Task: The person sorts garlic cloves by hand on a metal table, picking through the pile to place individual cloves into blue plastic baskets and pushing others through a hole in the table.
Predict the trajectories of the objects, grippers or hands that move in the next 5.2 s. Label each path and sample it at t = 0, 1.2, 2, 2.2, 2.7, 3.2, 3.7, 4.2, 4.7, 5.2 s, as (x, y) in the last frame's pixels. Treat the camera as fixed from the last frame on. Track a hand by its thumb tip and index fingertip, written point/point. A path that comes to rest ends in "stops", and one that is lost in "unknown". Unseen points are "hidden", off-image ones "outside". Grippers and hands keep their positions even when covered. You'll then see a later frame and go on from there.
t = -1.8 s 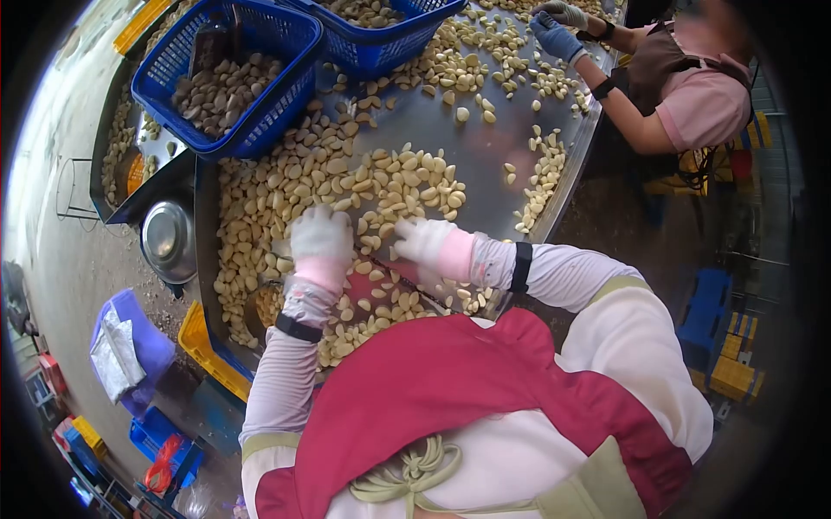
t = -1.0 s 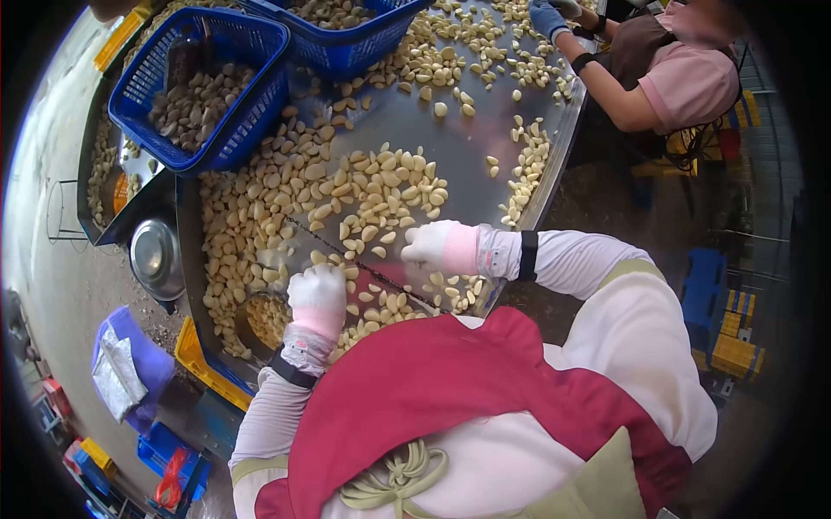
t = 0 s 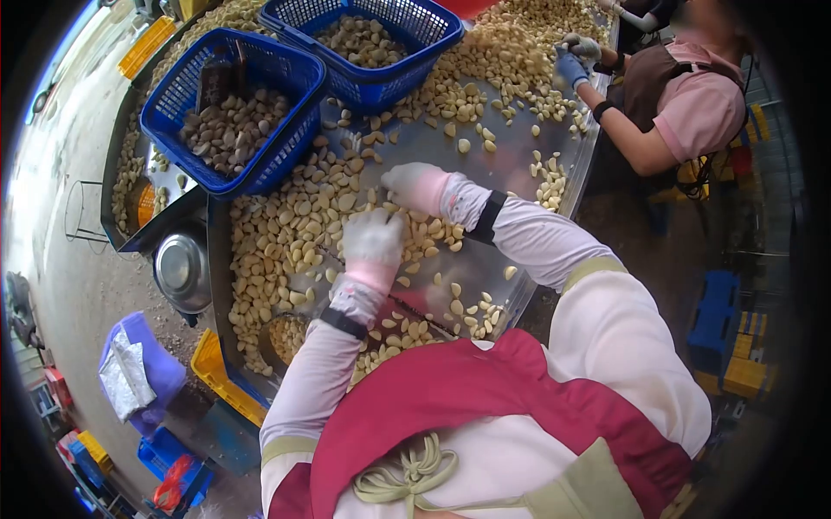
pile of garlic cloves: (338, 234) (325, 238) (336, 277) (335, 289) (344, 284) (344, 294) (354, 291) (328, 331) (358, 342) (358, 342)
left hand: (399, 235)/(397, 227) (202, 332)/(213, 319) (273, 247)/(271, 250) (279, 254)/(276, 251) (282, 248)/(279, 243) (329, 313)/(323, 310) (278, 219)/(257, 210) (310, 332)/(299, 314) (264, 300)/(240, 288) (315, 254)/(293, 230)
right hand: (393, 196)/(392, 188) (336, 323)/(350, 322) (327, 260)/(326, 254) (332, 261)/(331, 258) (334, 221)/(341, 215) (370, 297)/(364, 292) (361, 106)/(339, 128) (321, 314)/(333, 286) (302, 208)/(298, 202) (468, 1)/outside

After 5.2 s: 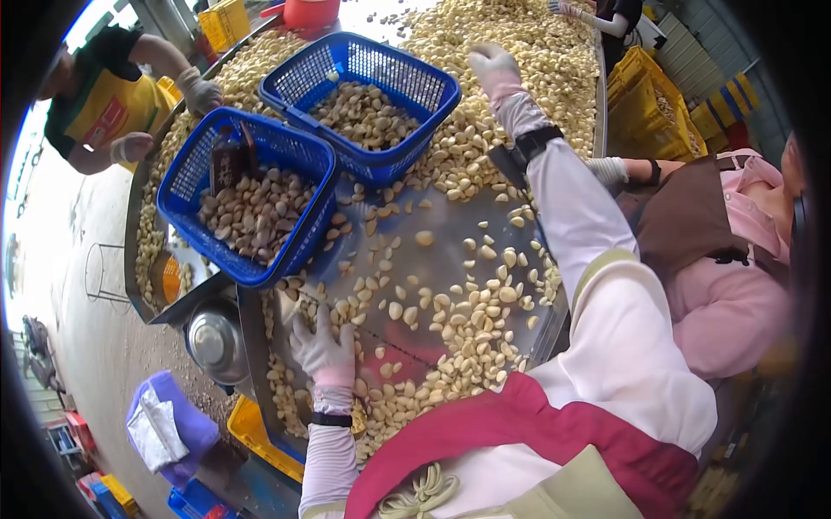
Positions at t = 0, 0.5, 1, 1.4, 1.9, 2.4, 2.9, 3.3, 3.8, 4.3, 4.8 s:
pile of garlic cloves: (428, 357) (394, 304) (365, 382) stops
left hand: (346, 328)/(322, 308) (341, 330)/(319, 307) (313, 360)/(296, 333) (332, 375)/(328, 363) (347, 352)/(342, 348) (373, 373)/(365, 366) (396, 339)/(392, 332) (397, 349)/(395, 344) (382, 369)/(382, 370) (371, 368)/(366, 359) (336, 355)/(336, 354)
right hand: (461, 61)/(468, 51) (389, 263)/(398, 212) (391, 326)/(386, 325) (388, 301)/(382, 294) (396, 351)/(389, 345) (395, 373)/(392, 371) (424, 314)/(430, 304) (385, 345)/(395, 334) (371, 359)/(386, 367) (338, 357)/(334, 342) (367, 269)/(361, 255)

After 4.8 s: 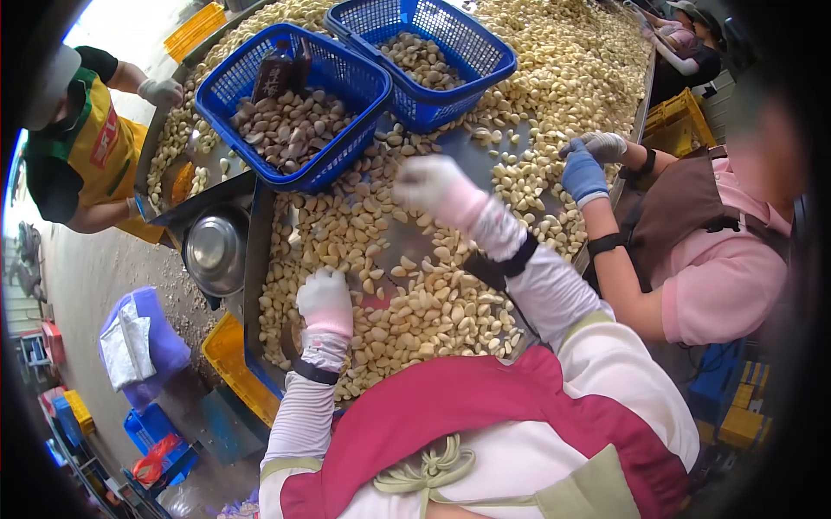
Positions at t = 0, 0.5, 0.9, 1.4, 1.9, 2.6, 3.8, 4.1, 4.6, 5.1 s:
pile of garlic cloves: (383, 279) (383, 279) (383, 279) (383, 279) (383, 279) (390, 294) (383, 244) (362, 247) stops
left hand: (337, 283)/(336, 283) (335, 282)/(333, 282) (364, 149)/(361, 142) (346, 246)/(339, 236) (368, 276)/(372, 290) (419, 365)/(405, 341) (372, 278)/(370, 274) (409, 278)/(409, 270) (358, 266)/(359, 257) (381, 260)/(388, 248)
right hand: (396, 194)/(393, 181) (413, 191)/(409, 187) (438, 20)/(455, 5) (374, 222)/(368, 219) (385, 302)/(396, 299) (469, 314)/(439, 268) (463, 264)/(461, 259) (451, 272)/(445, 271) (416, 285)/(414, 276) (405, 236)/(402, 227)

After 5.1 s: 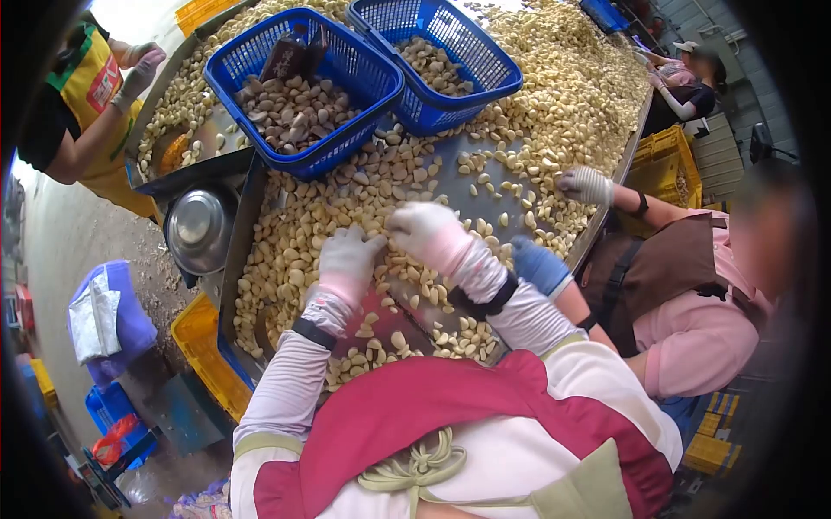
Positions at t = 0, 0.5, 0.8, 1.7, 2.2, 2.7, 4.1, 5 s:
pile of garlic cloves: (351, 221) (351, 221) (351, 221) (343, 241) (362, 232) (364, 233) (380, 328) (380, 328)
left hand: (368, 255)/(376, 244) (352, 262)/(346, 242) (368, 277)/(358, 270) (304, 252)/(300, 246) (340, 259)/(323, 223) (355, 267)/(349, 243) (325, 291)/(316, 281) (339, 269)/(340, 258)
right hand: (396, 232)/(394, 223) (372, 246)/(380, 239) (360, 266)/(373, 263) (321, 235)/(305, 218) (399, 194)/(399, 135) (392, 240)/(389, 232) (367, 263)/(359, 251) (351, 266)/(350, 272)

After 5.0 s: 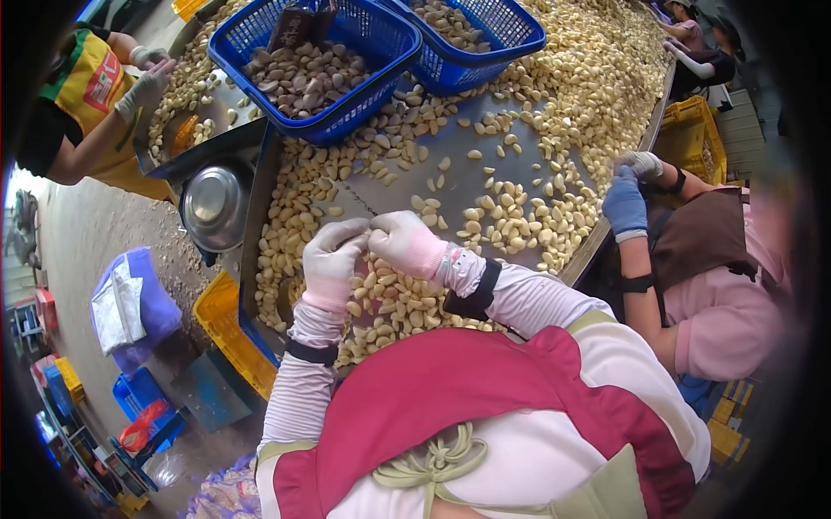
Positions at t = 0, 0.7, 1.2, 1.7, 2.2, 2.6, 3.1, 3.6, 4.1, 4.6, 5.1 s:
garlic clove: hidden hidden hidden hidden (356, 237) (359, 238) (383, 228) (373, 228) (420, 243) hidden hidden
left hand: (362, 236)/(363, 225) (393, 273)/(393, 270) (378, 266)/(378, 252) (362, 269)/(363, 255) (363, 250)/(354, 227) (363, 245)/(355, 230) (374, 224)/(381, 223) (371, 229)/(372, 223) (419, 255)/(417, 238) (351, 239)/(349, 227) (137, 288)/(133, 299)
right hand: (374, 233)/(374, 239) (377, 267)/(374, 261) (404, 256)/(398, 254) (404, 268)/(403, 262) (372, 238)/(368, 230) (368, 235)/(362, 243) (407, 242)/(404, 240) (523, 306)/(514, 299) (430, 241)/(426, 239) (541, 334)/(535, 334) (456, 311)/(458, 298)

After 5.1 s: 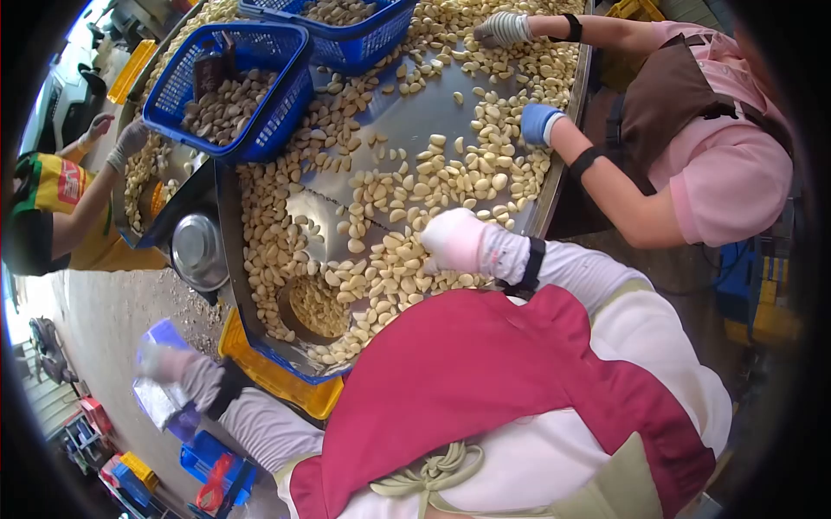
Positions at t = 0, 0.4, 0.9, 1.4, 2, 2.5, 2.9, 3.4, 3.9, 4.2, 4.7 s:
pile of garlic cloves: (390, 259) (390, 259) (390, 259) (399, 250) (399, 303) (335, 331) (309, 223) (313, 213) (347, 262) (332, 283) (371, 299)
left hand: (151, 342)/(152, 354) (325, 287)/(326, 275) (363, 265)/(360, 245) (406, 301)/(391, 279) (303, 302)/(303, 300) (320, 312)/(318, 302) (290, 240)/(255, 233) (286, 215)/(253, 216) (282, 280)/(301, 276) (291, 289)/(298, 276) (354, 282)/(352, 274)
right hand: (438, 263)/(438, 250) (424, 255)/(423, 250) (370, 245)/(382, 254) (455, 231)/(411, 190) (493, 278)/(453, 218) (371, 344)/(334, 299) (445, 171)/(441, 137) (317, 185)/(291, 159) (409, 230)/(371, 195) (365, 264)/(329, 237) (418, 274)/(405, 262)

